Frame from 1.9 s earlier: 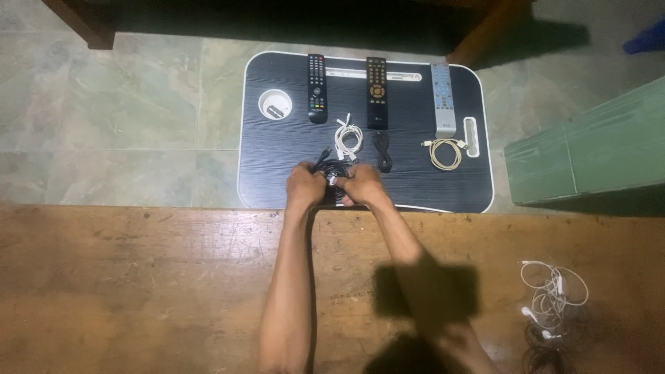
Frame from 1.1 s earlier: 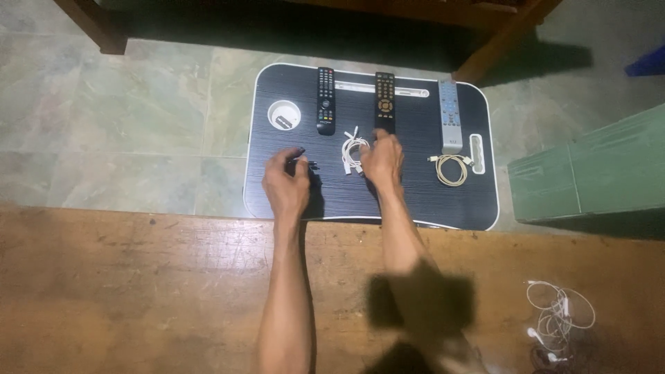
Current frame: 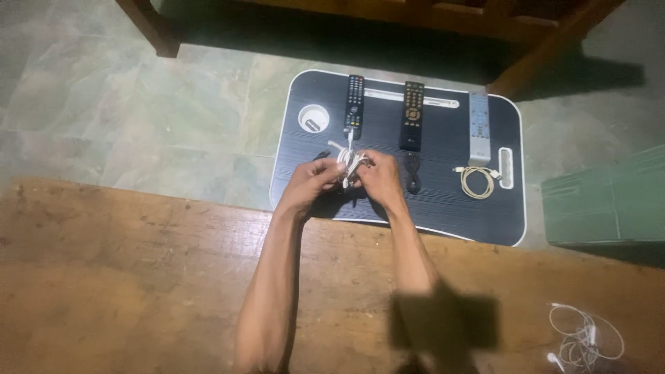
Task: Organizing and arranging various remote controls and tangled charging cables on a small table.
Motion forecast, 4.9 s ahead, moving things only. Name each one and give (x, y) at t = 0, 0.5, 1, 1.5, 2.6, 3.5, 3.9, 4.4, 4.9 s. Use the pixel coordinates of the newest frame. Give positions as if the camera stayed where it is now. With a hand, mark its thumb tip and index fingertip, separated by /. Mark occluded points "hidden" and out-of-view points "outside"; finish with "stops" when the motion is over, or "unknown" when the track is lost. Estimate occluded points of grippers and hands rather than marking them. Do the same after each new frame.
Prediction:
thin black coiled cable: (319, 173) (320, 181) (311, 178) (316, 176) (359, 152) stops
thick black coiled cable: (322, 158) (322, 158) (322, 158) (322, 158) (322, 158) (310, 175) (313, 176) (324, 162) (350, 148)
white coiled USB cable: (350, 161) (271, 148) (253, 149) (253, 149) (267, 150) (270, 148) (272, 148) (273, 149) (278, 149)
short white single-loop USB cable: (349, 162) (270, 149) (251, 150) (252, 150) (265, 151) (268, 149) (270, 149) stops
white coiled cable with tie: (348, 160) (268, 147) (250, 150) (250, 149) (264, 149) (267, 147) (269, 147) (270, 148) (275, 148)
left hand: (342, 166)/(345, 166) (284, 145)/(287, 145) (258, 146)/(263, 145) (259, 146)/(265, 146) (273, 147)/(278, 146) (274, 146)/(279, 145) (277, 147)/(282, 145) (278, 147)/(282, 148) (282, 150)/(285, 151)
right hand: (355, 164)/(350, 157) (353, 148)/(353, 137) (321, 207)/(319, 181) (324, 201)/(323, 186) (356, 170)/(354, 156) (329, 196)/(324, 178) (329, 198)/(327, 186) (335, 177)/(335, 171) (353, 160)/(356, 152)

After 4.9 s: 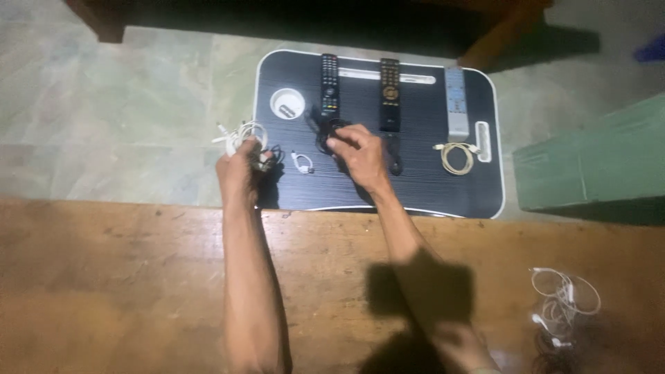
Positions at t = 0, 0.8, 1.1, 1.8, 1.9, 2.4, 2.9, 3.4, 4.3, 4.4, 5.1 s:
thick black coiled cable: (327, 133) (400, 153) (402, 160) (401, 165) stops
white coiled USB cable: (247, 138) (256, 135) (256, 133) (284, 134) (290, 134) (325, 145) (344, 152) (363, 150) (411, 131) (409, 132) (377, 142)
short white single-loop USB cable: (245, 139) (253, 135) (253, 133) (280, 134) (286, 134) (322, 145) (340, 152) (352, 149) (329, 149) (331, 149) (329, 144)
white coiled cable with tie: (244, 137) (252, 133) (252, 131) (279, 132) (286, 132) (321, 142) (339, 150) (350, 148) (329, 148) (331, 148) (328, 143)
left hand: (252, 139)/(256, 140) (259, 135)/(262, 137) (259, 134)/(262, 136) (285, 133)/(287, 134) (291, 133)/(293, 134) (290, 130)/(326, 131) (318, 138)/(344, 140) (338, 143)/(357, 152) (305, 135)/(335, 144) (301, 135)/(337, 142) (307, 138)/(336, 138)
right hand: (330, 144)/(332, 136) (407, 164)/(408, 158) (412, 166)/(406, 170) (398, 190)/(398, 174) (395, 190)/(400, 175) (408, 159)/(410, 154) (366, 160)/(367, 153) (350, 162)/(356, 155) (418, 146)/(408, 146) (416, 146)/(406, 147) (362, 155)/(361, 152)

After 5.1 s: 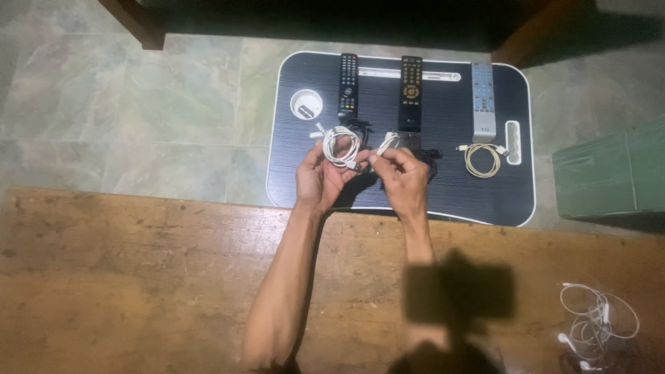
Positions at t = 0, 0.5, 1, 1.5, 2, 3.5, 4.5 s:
white coiled USB cable: (387, 143) (384, 142) (375, 141) (379, 139) (409, 128) (485, 153) (485, 153)
short white single-loop USB cable: (341, 145) (355, 148) (355, 148) (353, 150) (346, 149) (350, 145) (364, 142)
white coiled cable with tie: (340, 144) (353, 146) (353, 145) (352, 148) (345, 148) (349, 144) (358, 140)
left hand: (319, 140)/(348, 139) (344, 146)/(361, 142) (346, 147)/(361, 143) (335, 145)/(355, 146) (331, 139)/(351, 145) (332, 136)/(356, 139) (355, 146)/(369, 146)
right hand: (373, 157)/(373, 153) (377, 159)/(372, 154) (374, 159)/(369, 152) (373, 159)/(370, 149) (404, 148)/(408, 142) (415, 148)/(419, 138) (363, 162)/(365, 155)

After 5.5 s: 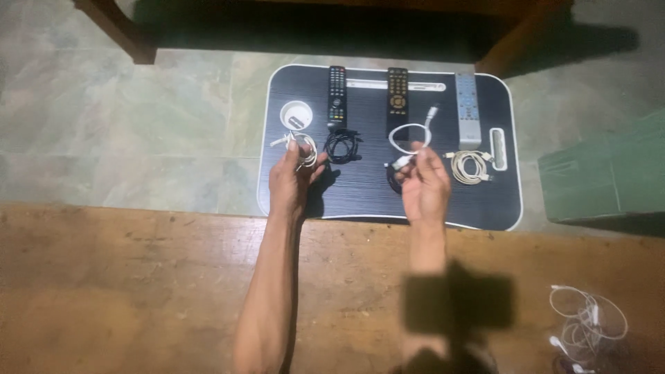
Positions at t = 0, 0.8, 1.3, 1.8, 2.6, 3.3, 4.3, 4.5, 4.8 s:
short white single-loop USB cable: (410, 138) (434, 141) (441, 135) (464, 139) (422, 146) (436, 147) (432, 147) (433, 144) (436, 144)
white coiled cable with tie: (300, 149) (302, 149) (317, 145) (320, 143) (298, 140) (334, 147) (336, 164) stops
left hand: (291, 144)/(309, 150) (292, 144)/(308, 145) (335, 156)/(323, 148) (337, 154)/(326, 145) (313, 148)/(295, 141) (345, 163)/(338, 149) (336, 157)/(332, 146) (315, 148)/(318, 143) (300, 156)/(296, 153)
right hand: (422, 153)/(415, 147) (446, 154)/(438, 147) (453, 149)/(444, 144) (476, 154)/(468, 147) (430, 155)/(421, 149) (449, 157)/(440, 150) (446, 156)/(438, 151) (447, 156)/(437, 151) (451, 152)/(442, 148)

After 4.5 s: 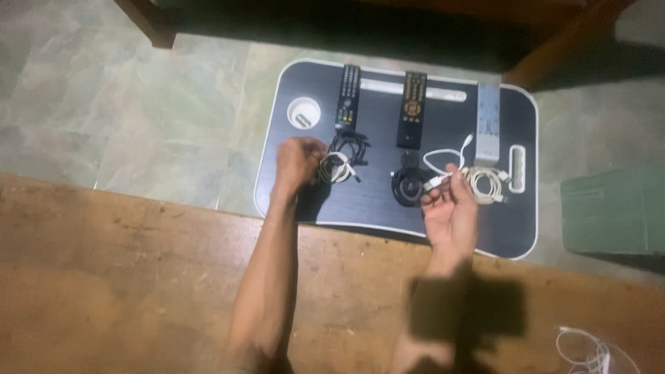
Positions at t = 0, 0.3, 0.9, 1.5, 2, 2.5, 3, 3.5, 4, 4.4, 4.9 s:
tiny white looped cable: hidden (311, 173) (315, 159) (320, 143) (335, 164) (336, 167) (340, 171) stops
short white single-loop USB cable: (444, 162) (448, 163) (460, 165) (462, 167) (459, 168) (465, 173) (442, 178) (423, 183) (418, 187) stops
left hand: (317, 153)/(321, 148) (300, 160)/(297, 155) (305, 175)/(288, 161) (315, 136)/(311, 140) (332, 156)/(328, 156) (330, 158)/(328, 156) (329, 152)/(329, 152) stops
right hand: (458, 177)/(448, 170) (463, 174)/(453, 168) (470, 176)/(461, 168) (468, 179)/(460, 170) (464, 180)/(457, 169) (467, 181)/(464, 173) (445, 184)/(445, 179) (431, 188)/(434, 182) (426, 192)/(425, 188) stops

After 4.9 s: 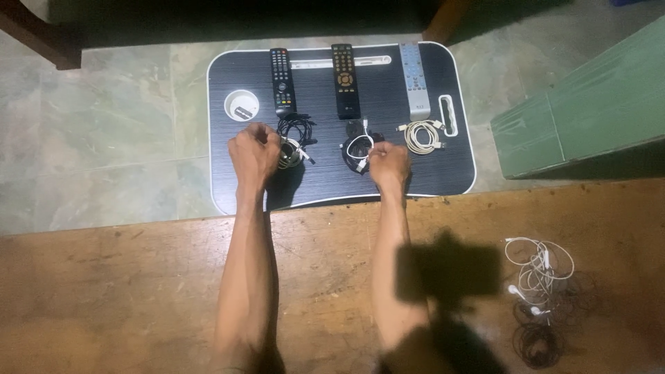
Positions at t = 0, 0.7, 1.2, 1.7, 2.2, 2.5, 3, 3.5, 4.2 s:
left hand: (269, 132)/(273, 135) (269, 132)/(272, 133) (268, 137)/(271, 134) (297, 155)/(304, 171) (325, 192)/(319, 197) (329, 193)/(320, 197) (334, 198)/(327, 200) (332, 196)/(323, 200) (331, 195)/(321, 201)
right hand: (375, 153)/(370, 150) (375, 154)/(372, 151) (372, 153)/(370, 152) (370, 151)/(369, 149) (371, 148)/(367, 146) (376, 146)/(374, 144) (423, 155)/(415, 151) (444, 143)/(441, 134) (424, 162)/(428, 142)

